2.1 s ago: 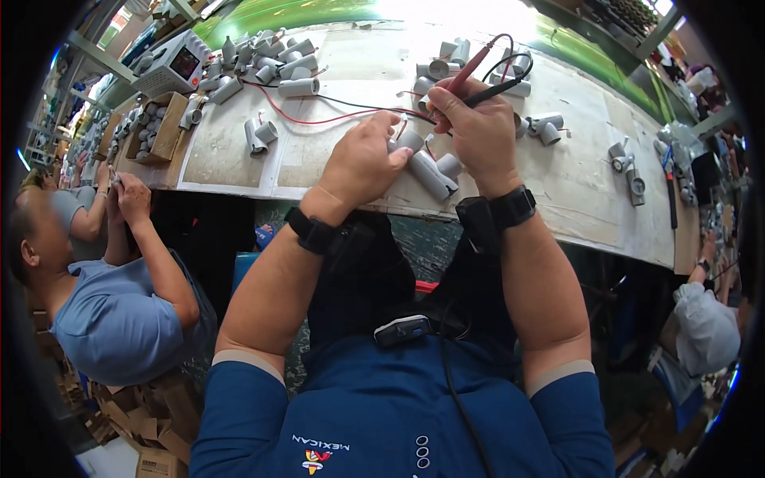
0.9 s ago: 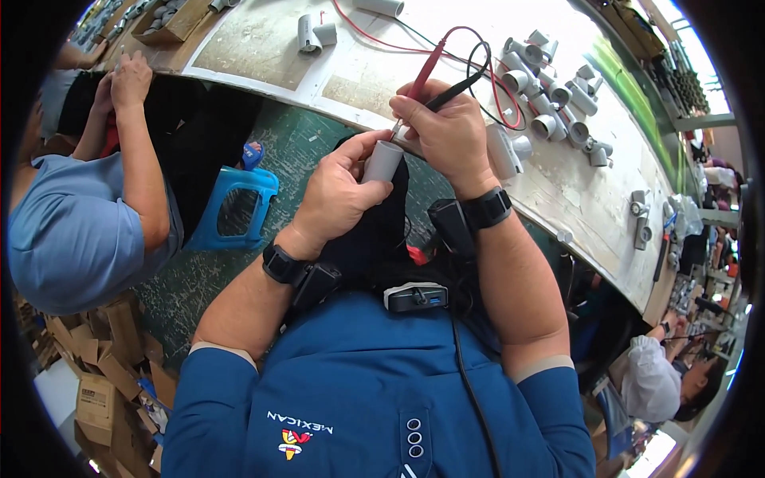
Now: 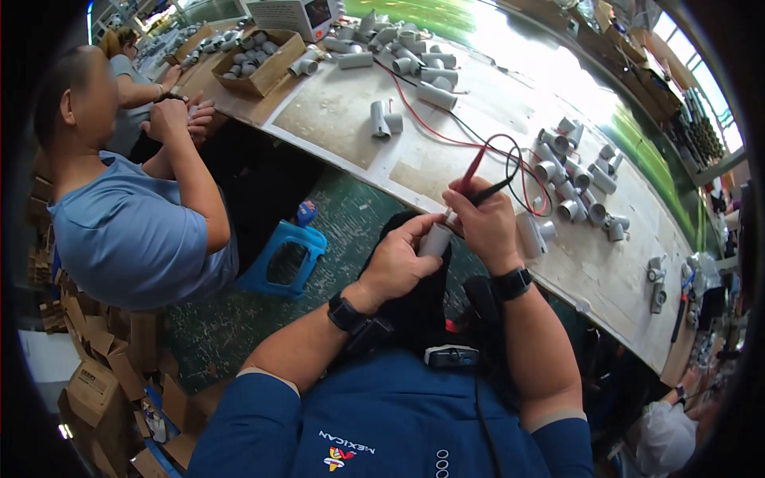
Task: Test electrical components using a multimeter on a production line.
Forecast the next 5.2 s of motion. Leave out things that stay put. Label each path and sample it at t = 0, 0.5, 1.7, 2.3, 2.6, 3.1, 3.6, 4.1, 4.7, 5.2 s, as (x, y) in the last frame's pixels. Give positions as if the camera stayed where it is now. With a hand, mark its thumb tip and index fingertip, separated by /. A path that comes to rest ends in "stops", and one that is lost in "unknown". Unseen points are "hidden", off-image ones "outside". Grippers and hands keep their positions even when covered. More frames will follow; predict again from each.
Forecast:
red and black test probes: (473, 186) (472, 187) (614, 170) (593, 195) (562, 194) (508, 198) (487, 204) (489, 205) (452, 190) (456, 190)
grey T-shaped wired component: (435, 241) hidden hidden hidden hidden (354, 96) stops
grey T-shaped wired component: (532, 234) (532, 234) (532, 234) (501, 243) (450, 264) (439, 254) hidden hidden hidden hidden
right hand: (448, 194)/(451, 191) (448, 192)/(452, 193) (593, 162)/(590, 158) (570, 190)/(566, 188) (538, 192)/(535, 188) (483, 199)/(481, 196) (463, 205)/(462, 204) (463, 208)/(465, 206) (437, 209)/(445, 207) (442, 210)/(450, 208)

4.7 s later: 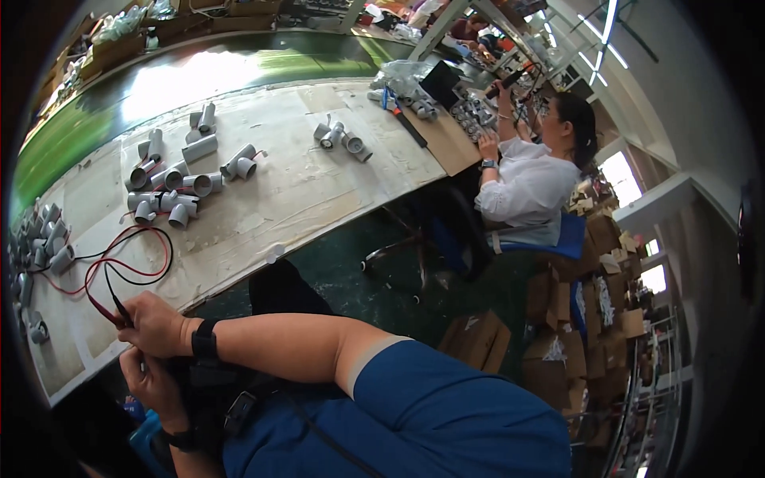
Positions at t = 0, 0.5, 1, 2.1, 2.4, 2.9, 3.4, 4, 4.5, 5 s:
red and black test probes: (116, 314) (118, 310) (158, 255) (156, 277) (160, 275) (149, 266) (144, 278) stops
grey T-shaped wired component: hidden hidden (135, 355) (52, 321) (52, 321) (52, 321) (52, 321) hidden hidden hidden
grey T-shaped wired component: hidden hidden (145, 170) (139, 169) (112, 190) (156, 350) stops
left hand: (143, 347)/(144, 348) (143, 342)/(143, 343) (115, 337)/(116, 342) (152, 173)/(149, 162) (112, 178)/(113, 179) (135, 336)/(157, 332) stops
right hand: (124, 337)/(127, 329) (127, 333)/(129, 325) (141, 280)/(142, 278) (146, 299)/(147, 292) (149, 301)/(149, 294) (135, 287)/(135, 282) (135, 302)/(136, 297) stops

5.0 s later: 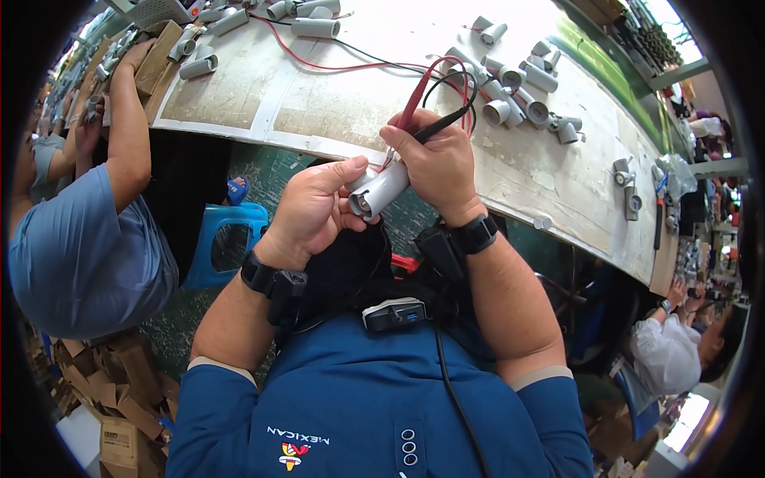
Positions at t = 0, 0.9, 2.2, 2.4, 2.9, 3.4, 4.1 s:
red and black test probes: (414, 124) (412, 125) (464, 144) (465, 140) (463, 130) (418, 126) (403, 126)
grey T-shaped wired component: (379, 190) (373, 193) (261, 65) stops
grey T-shaped wired component: (461, 65) (461, 65) (418, 16) (367, 21) (341, 175) (355, 192) (357, 193)
left hand: (355, 157)/(377, 173) (355, 159)/(365, 168) (439, 44)/(403, 17) (403, 36)/(374, 21) (334, 152)/(337, 145) (341, 173)/(354, 180) (342, 174)/(356, 183)
right hand: (386, 132)/(390, 131) (386, 131)/(389, 131) (431, 142)/(432, 137) (434, 137)/(433, 131) (434, 129)/(431, 126) (386, 131)/(388, 130) (371, 133)/(376, 132)

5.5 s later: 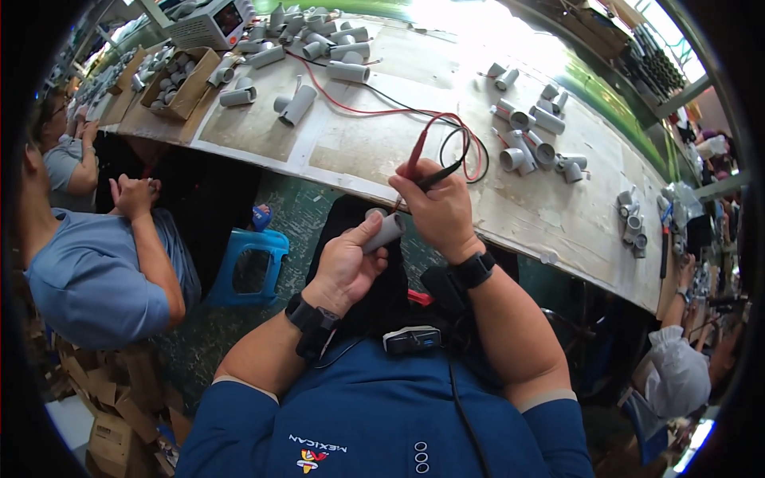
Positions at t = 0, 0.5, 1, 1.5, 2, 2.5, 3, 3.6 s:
red and black test probes: (420, 171) (418, 174) (500, 199) (537, 225) (537, 230) (487, 195) (439, 174) (410, 173)
grey T-shaped wired component: (382, 231) (380, 231) (323, 139) (326, 127) stops
grey T-shaped wired component: (518, 155) (518, 155) (518, 155) (523, 157) (497, 139) (354, 214) (357, 219) (358, 224)
left hand: (374, 213)/(380, 222) (370, 214)/(372, 225) (323, 124)/(313, 121) (524, 171)/(524, 141) (505, 175)/(500, 128) (328, 213)/(372, 171) (344, 209)/(369, 192) (351, 213)/(369, 197)
right hand: (394, 181)/(397, 177) (392, 183)/(397, 176) (470, 197)/(471, 188) (518, 217)/(519, 209) (516, 224)/(515, 215) (459, 195)/(456, 188) (410, 177)/(407, 175) (382, 179)/(386, 176)

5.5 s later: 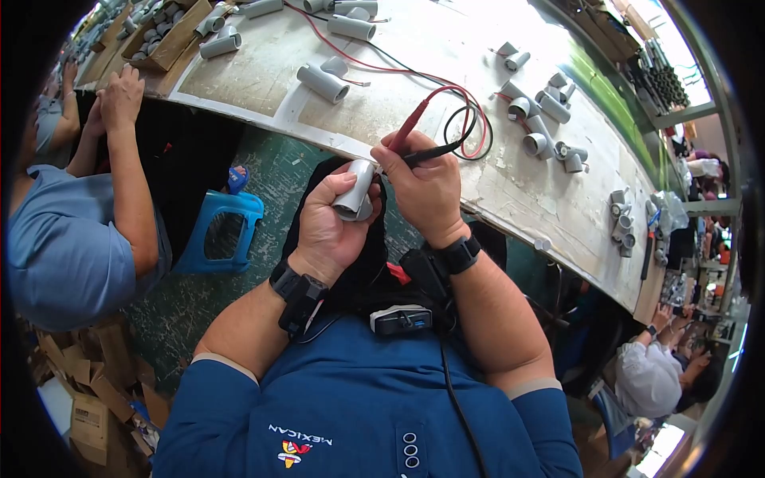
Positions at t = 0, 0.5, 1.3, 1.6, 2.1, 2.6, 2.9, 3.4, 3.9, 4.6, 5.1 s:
red and black test probes: (406, 147) (437, 146) (511, 191) (499, 191) (506, 189) (503, 176) (475, 170) (449, 166) stops
grey T-shaped wired component: (354, 189) (358, 191) (277, 41) stops
grey T-shaped wired component: (515, 59) (515, 59) (515, 59) (497, 52) (466, 43) (405, 160) (395, 220) (393, 220) (393, 220) (400, 221) (400, 220)
left hand: (348, 176)/(361, 162) (354, 173)/(361, 157) (489, 79)/(497, 62) (507, 58)/(525, 57) (462, 57)/(466, 38) (418, 123)/(417, 130) (398, 175)/(412, 185) (400, 180)/(420, 188) stops
right hand: (377, 152)/(383, 147) (403, 144)/(403, 141) (485, 186)/(489, 178) (475, 191)/(479, 183) (480, 190)/(483, 182) (479, 170)/(475, 165) (448, 164)/(447, 158) (420, 165)/(421, 160) stops

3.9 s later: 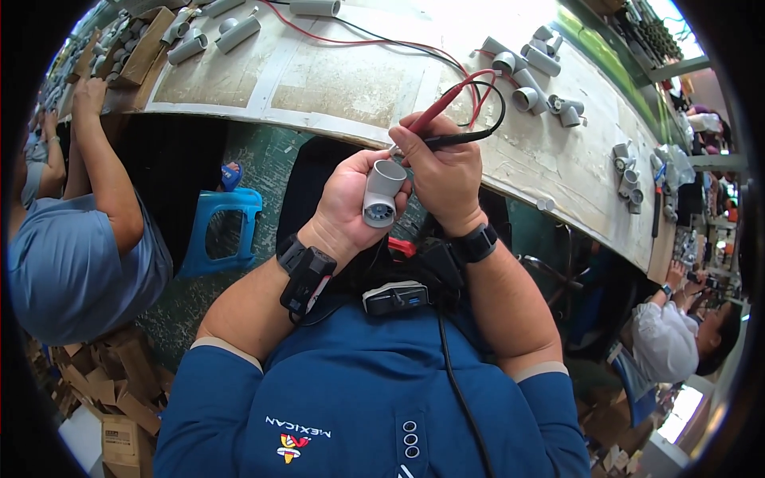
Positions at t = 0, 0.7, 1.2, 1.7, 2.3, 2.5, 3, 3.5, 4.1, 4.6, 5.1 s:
red and black test probes: (426, 131) (430, 131) (429, 129) (457, 129) (489, 130) (535, 142) (542, 154) (541, 156) (519, 138) (453, 120) (433, 119)
grey T-shaped wired component: (382, 192) (390, 193) (390, 192) (389, 191) (306, 125) (267, 52) (270, 36) stops
grey T-shaped wired component: (501, 55) (501, 55) (501, 55) (501, 55) (501, 55) (501, 55) (501, 55) (490, 51) (391, 93) (370, 170) (371, 172)

